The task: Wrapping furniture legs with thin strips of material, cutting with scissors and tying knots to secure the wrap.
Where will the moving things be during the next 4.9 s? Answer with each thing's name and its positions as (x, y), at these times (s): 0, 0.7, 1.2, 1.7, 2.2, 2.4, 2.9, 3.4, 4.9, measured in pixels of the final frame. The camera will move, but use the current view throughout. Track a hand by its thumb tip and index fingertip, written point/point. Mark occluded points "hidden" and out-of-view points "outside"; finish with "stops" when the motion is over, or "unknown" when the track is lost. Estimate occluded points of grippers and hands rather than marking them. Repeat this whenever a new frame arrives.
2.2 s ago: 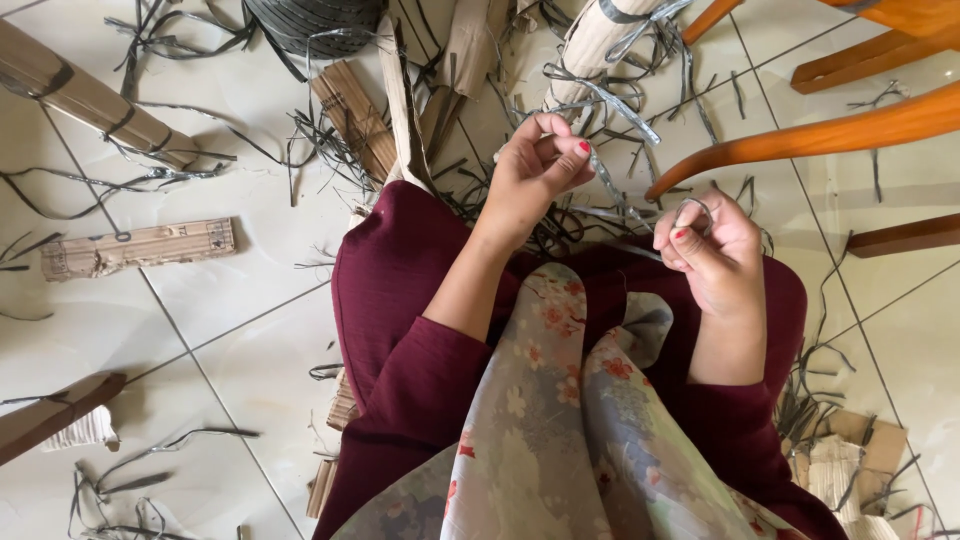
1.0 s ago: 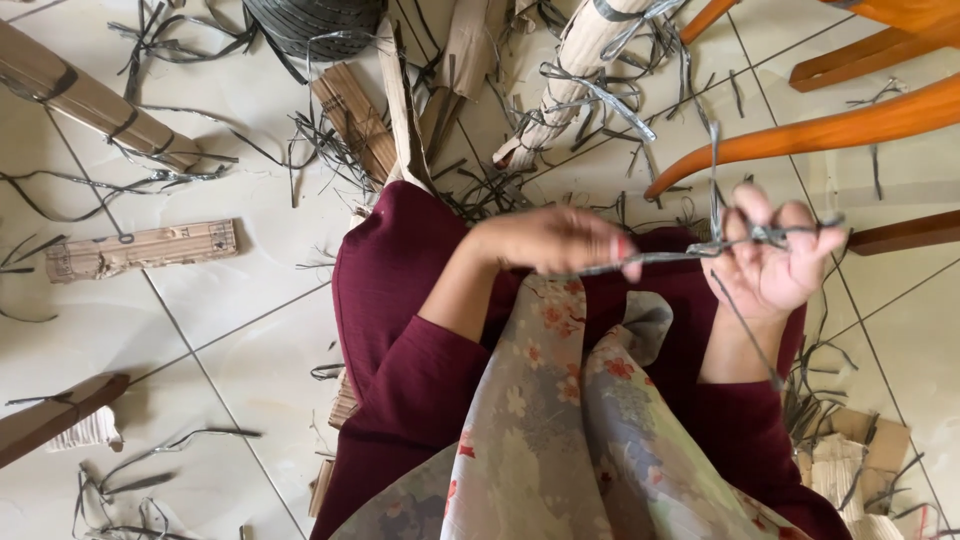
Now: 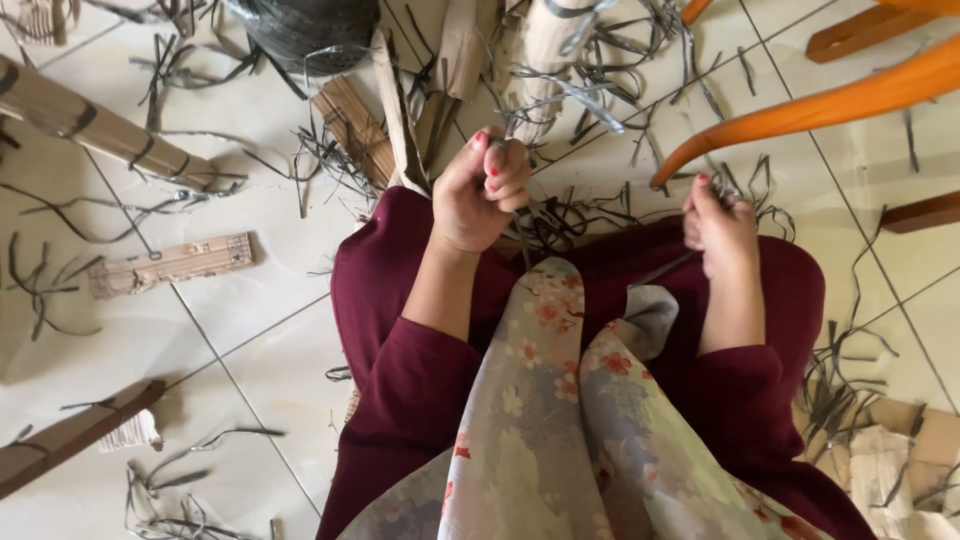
grey plastic tying strip: (660, 270) (603, 219) (636, 223) (593, 212) (563, 229) (568, 238) (563, 240) (568, 225) (649, 220)
long folded cardboard sleeve: (459, 51) (459, 51) (459, 51) (459, 51) (459, 51) (459, 51) (445, 31) (434, 74) (688, 147)
left hand: (478, 135)/(488, 170) (607, 259)/(585, 271) (607, 236)/(602, 247) (594, 209)/(579, 196) (464, 165)/(435, 144) (473, 173)/(431, 149) (444, 165)/(384, 128) (494, 139)/(480, 97) (519, 237)/(478, 133)
right hand: (703, 171)/(687, 209) (587, 214)/(584, 237) (656, 201)/(653, 208) (571, 207)/(573, 204) (554, 235)/(564, 242) (557, 243)/(560, 237) (550, 249)/(555, 238) (553, 228)/(553, 218) (621, 200)/(634, 206)

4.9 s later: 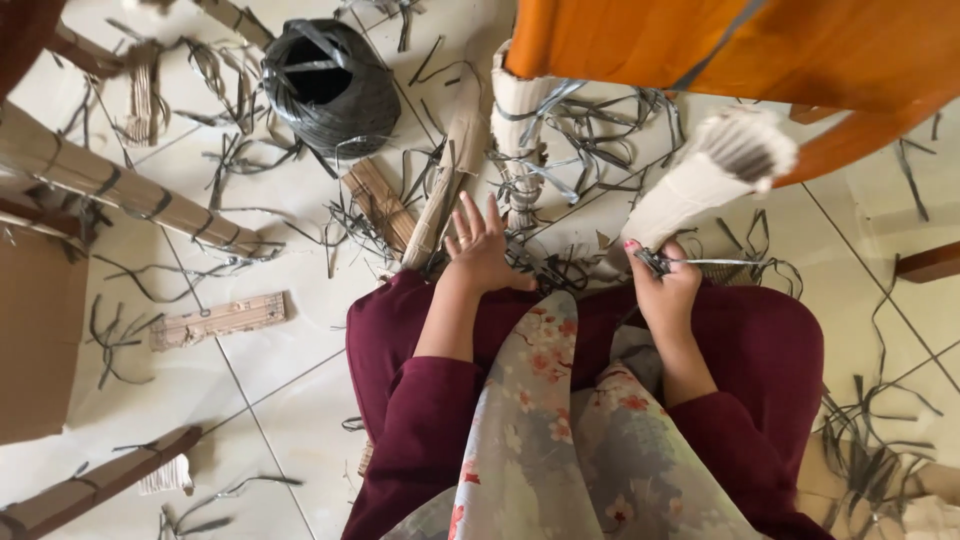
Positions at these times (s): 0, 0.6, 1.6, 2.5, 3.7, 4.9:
grey plastic tying strip: (657, 262) (669, 228) (652, 236) (708, 237) hidden (788, 256)
long folded cardboard sleeve: (694, 187) (780, 202) (758, 243) (838, 195) (791, 209) (897, 185)
orange varnished wooden chair: (720, 42) (638, 38) (626, 17) outside stops
left hand: (533, 287)/(489, 195) (525, 197)/(492, 167) (507, 192)/(502, 163) (580, 255)/(533, 230) (850, 246)/(801, 121) (803, 155)/(790, 138)
right hand: (626, 246)/(641, 250) (641, 219)/(669, 218) (638, 213)/(659, 226) (689, 202)/(707, 224) (696, 231)/(699, 250) (735, 213)/(763, 197)

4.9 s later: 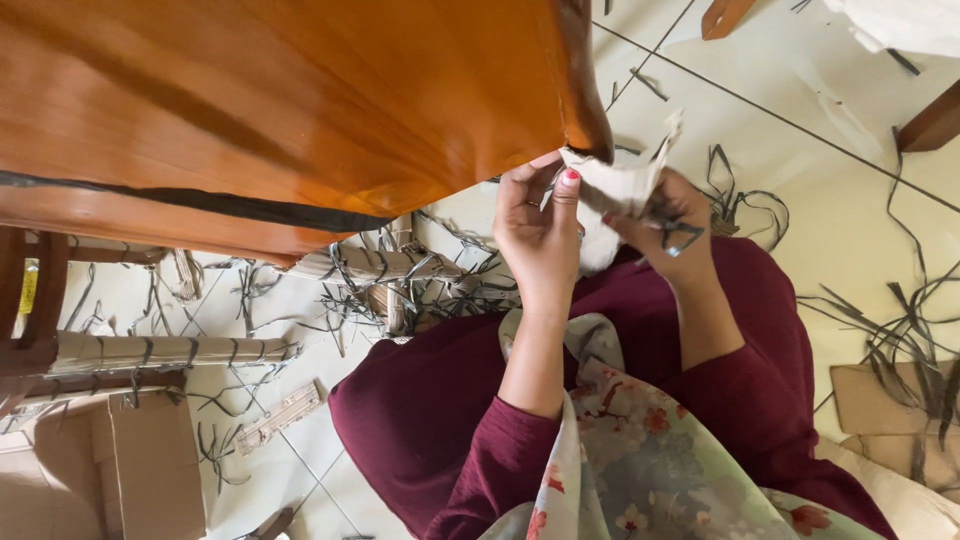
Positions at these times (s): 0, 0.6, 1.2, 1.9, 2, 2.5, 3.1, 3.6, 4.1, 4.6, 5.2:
grey plastic tying strip: (675, 233) (642, 223) (637, 238) (621, 246) (628, 214) (641, 220) (608, 137) (563, 197) (540, 213) (517, 229) (559, 210)
long folded cardboard sleeve: (612, 195) (596, 179) (592, 176) (589, 168) (588, 170) (584, 172) (591, 192) (603, 191) (600, 189) (604, 188) (612, 183)
left hand: (574, 174)/(557, 163) (576, 176)/(548, 124) (623, 178)/(600, 151) (615, 175)/(593, 145) (616, 178)/(592, 144) (618, 180)/(598, 146) (560, 171)/(587, 155) (572, 173)/(579, 136) (539, 176)/(532, 145) (526, 214)/(547, 193) (548, 240)/(579, 226)
right hand: (603, 216)/(623, 188) (607, 200)/(607, 206) (603, 180)/(612, 203) (632, 216)/(660, 176) (602, 213)/(617, 194) (624, 204)/(618, 196) (619, 145)/(618, 147) (582, 178)/(606, 160) (562, 178)/(595, 173) (572, 157)/(613, 166) (569, 163)/(603, 162)

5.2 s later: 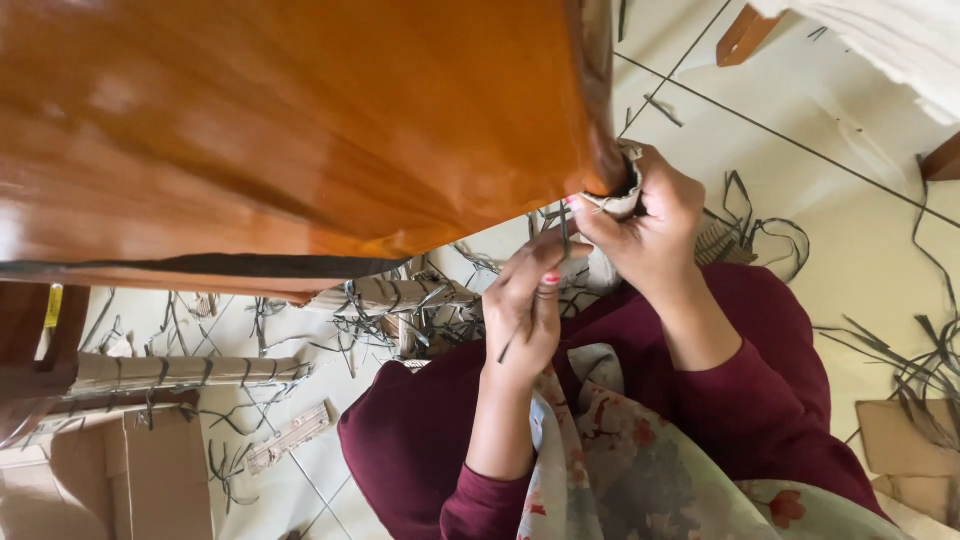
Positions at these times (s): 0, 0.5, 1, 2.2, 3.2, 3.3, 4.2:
grey plastic tying strip: (564, 233) (567, 283) (578, 274) (578, 232) (600, 254) (612, 260) (644, 230)
long folded cardboard sleeve: (615, 207) (624, 211) (596, 223) (600, 209) (606, 202) (603, 202) (597, 197)
left hand: (552, 261)/(583, 248) (588, 269)/(620, 245) (595, 265)/(600, 260) (562, 214)/(572, 212) (595, 224)/(599, 224) (602, 233)/(616, 233) (622, 210)/(639, 205)
right hand: (574, 187)/(606, 186) (589, 212)/(609, 151) (631, 168)/(629, 216) (602, 251)/(570, 261) (614, 210)/(614, 196) (627, 212)/(617, 203) (613, 228)/(613, 211)

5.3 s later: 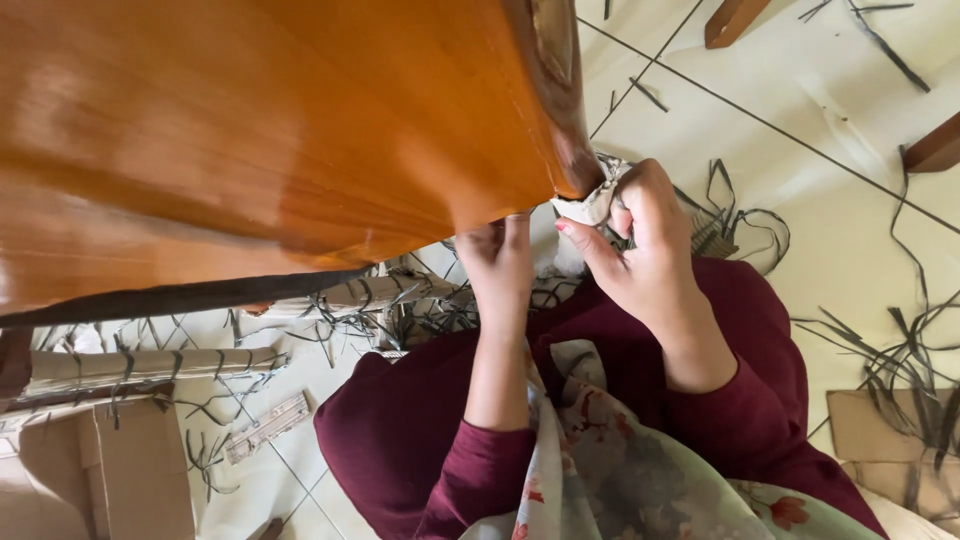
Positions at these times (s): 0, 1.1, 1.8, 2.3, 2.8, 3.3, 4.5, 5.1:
grey plastic tying strip: (603, 195) (622, 203) (622, 225) (613, 264) (629, 254) (616, 229) (592, 234) (616, 225)
left hand: (518, 197)/(520, 187) (611, 222)/(605, 200) (600, 238)/(622, 224) (592, 240)/(615, 214) (615, 247)/(616, 219) (596, 236)/(602, 218) (588, 268)/(590, 256) (583, 243)/(586, 241)
right hand: (554, 213)/(624, 235) (642, 247)/(665, 259) (663, 224)/(663, 198) (599, 231)/(603, 234) (650, 246)/(667, 260) (690, 240)/(713, 241) (608, 243)/(605, 236) (662, 199)/(639, 209)

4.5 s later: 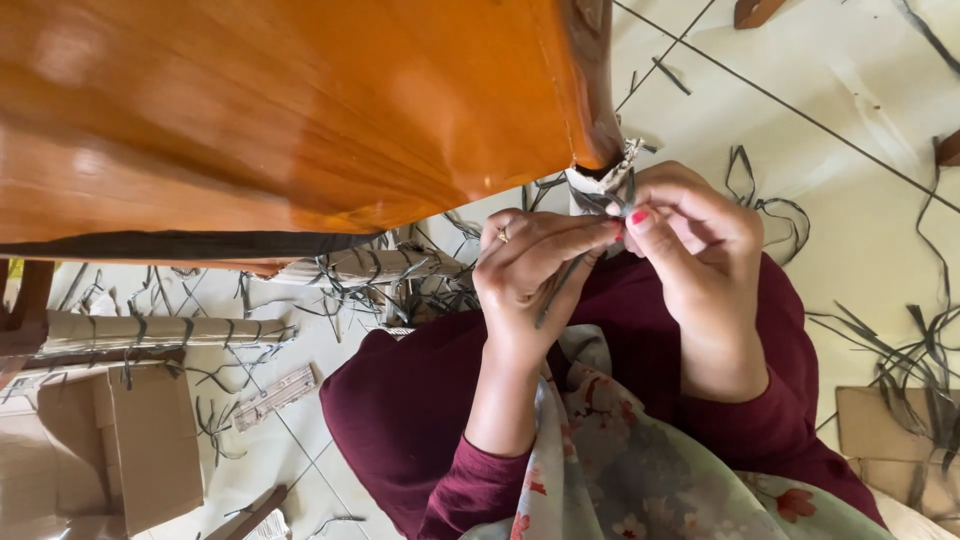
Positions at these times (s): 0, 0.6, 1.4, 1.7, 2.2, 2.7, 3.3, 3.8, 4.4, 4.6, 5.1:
grey plastic tying strip: (615, 207) (641, 199) (603, 214) (608, 209) (616, 221) (634, 219) (638, 210) (632, 210) (639, 191) (641, 201) (635, 218)
left hand: (608, 243)/(612, 230) (605, 217)/(607, 214) (484, 217)/(525, 254) (484, 218)/(527, 252) (645, 230)/(593, 205) (628, 213)/(627, 205) (635, 211)/(633, 197) (632, 226)/(629, 232) (591, 214)/(594, 208) (588, 215)/(592, 211) (606, 216)/(592, 202)
right hand: (631, 218)/(628, 210) (692, 172)/(666, 183) (668, 248)/(653, 260) (661, 249)/(658, 231) (636, 182)/(636, 190) (642, 185)/(636, 201) (663, 205)/(659, 201) (674, 211)/(668, 216) (780, 202)/(751, 193) (796, 212)/(760, 214) (764, 287)/(719, 284)

